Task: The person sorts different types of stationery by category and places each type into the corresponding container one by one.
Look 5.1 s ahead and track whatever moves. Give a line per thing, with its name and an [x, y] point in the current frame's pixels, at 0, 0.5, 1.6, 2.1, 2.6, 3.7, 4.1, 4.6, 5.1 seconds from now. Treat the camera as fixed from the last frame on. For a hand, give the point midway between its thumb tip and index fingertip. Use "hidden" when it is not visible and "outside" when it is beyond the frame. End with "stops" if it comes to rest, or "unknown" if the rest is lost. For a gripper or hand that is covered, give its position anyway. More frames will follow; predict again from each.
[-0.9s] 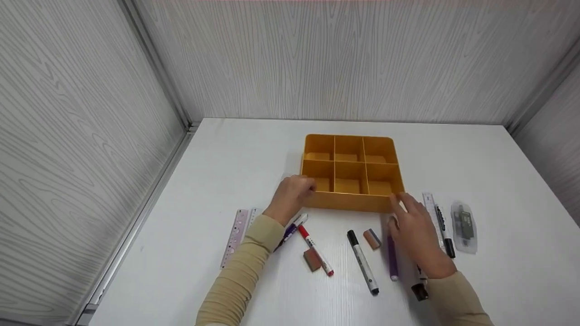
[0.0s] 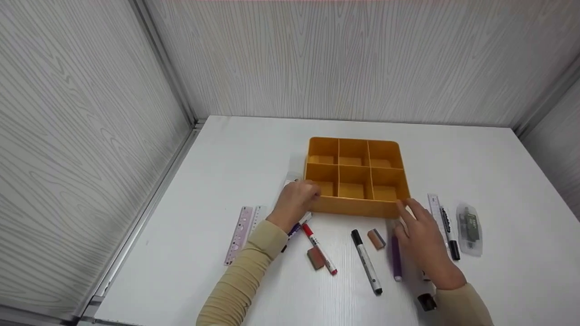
clear plastic compass case: [469, 229] [469, 229] hidden [468, 225] [469, 225] [478, 217] [465, 206] [429, 197] [398, 194]
right hand: [393, 207] [394, 206] [442, 206] [462, 225] [462, 229] [480, 223] [468, 213] [434, 201] [404, 197]

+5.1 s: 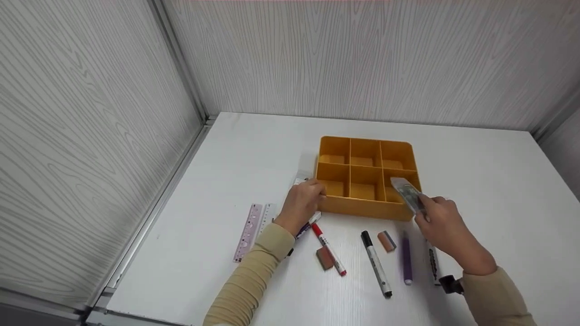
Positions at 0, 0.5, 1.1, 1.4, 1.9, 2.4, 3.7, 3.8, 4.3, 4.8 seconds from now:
clear plastic compass case: [410, 197] [400, 193] [395, 194] [396, 192] [398, 193] stops
white marker with black cap: [460, 233] [460, 233] [460, 233] [460, 233] [460, 233] hidden [465, 236] [465, 236] [471, 233] [466, 217]
right hand: [416, 199] [403, 197] [393, 194] [391, 192] [396, 191] [435, 191] [466, 241] [467, 241] [472, 240] [469, 226]

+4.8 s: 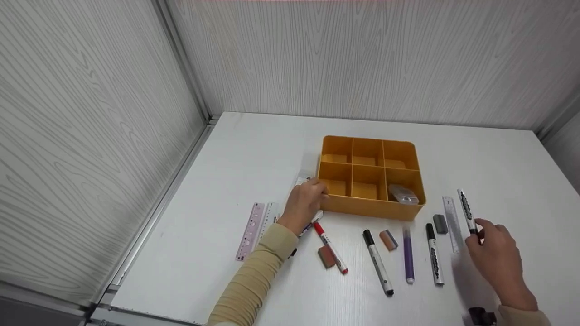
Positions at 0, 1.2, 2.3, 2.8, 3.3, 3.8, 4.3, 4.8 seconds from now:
white marker with black cap: [469, 216] [397, 197] [366, 195] [357, 189] stops
right hand: [471, 225] [401, 202] [361, 197] [352, 195] [351, 194] [363, 196] [409, 192] [455, 203]

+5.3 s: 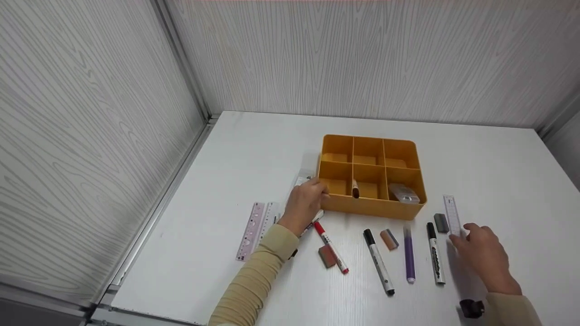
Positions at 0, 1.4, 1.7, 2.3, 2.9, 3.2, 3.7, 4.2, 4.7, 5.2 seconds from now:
clear plastic ruler: [453, 222] [449, 221] [450, 220] [452, 217] [452, 185] [437, 174] [416, 172] [407, 167] [403, 167] [400, 164]
right hand: [454, 228] [462, 236] [463, 238] [464, 232] [461, 199] [449, 187] [426, 178] [409, 166] [404, 166] [402, 168]

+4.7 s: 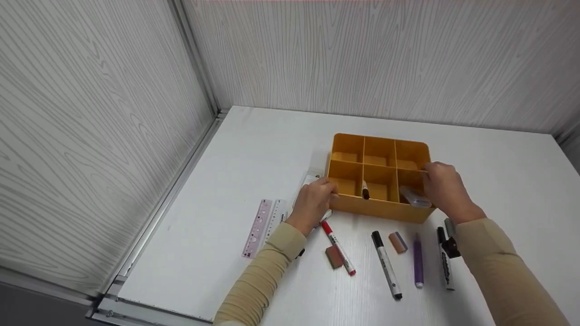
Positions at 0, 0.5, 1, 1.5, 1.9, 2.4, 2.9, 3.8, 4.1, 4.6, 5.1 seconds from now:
gray eraser: [450, 226] [450, 226] [450, 226] [450, 226] [450, 226] [452, 229] [453, 228] [469, 203] [448, 181] [400, 173] [361, 176]
right hand: [416, 168] [415, 171] [431, 171] [450, 191] [447, 211] [442, 224] [441, 223] [458, 196] [440, 179] [393, 173] [354, 176]

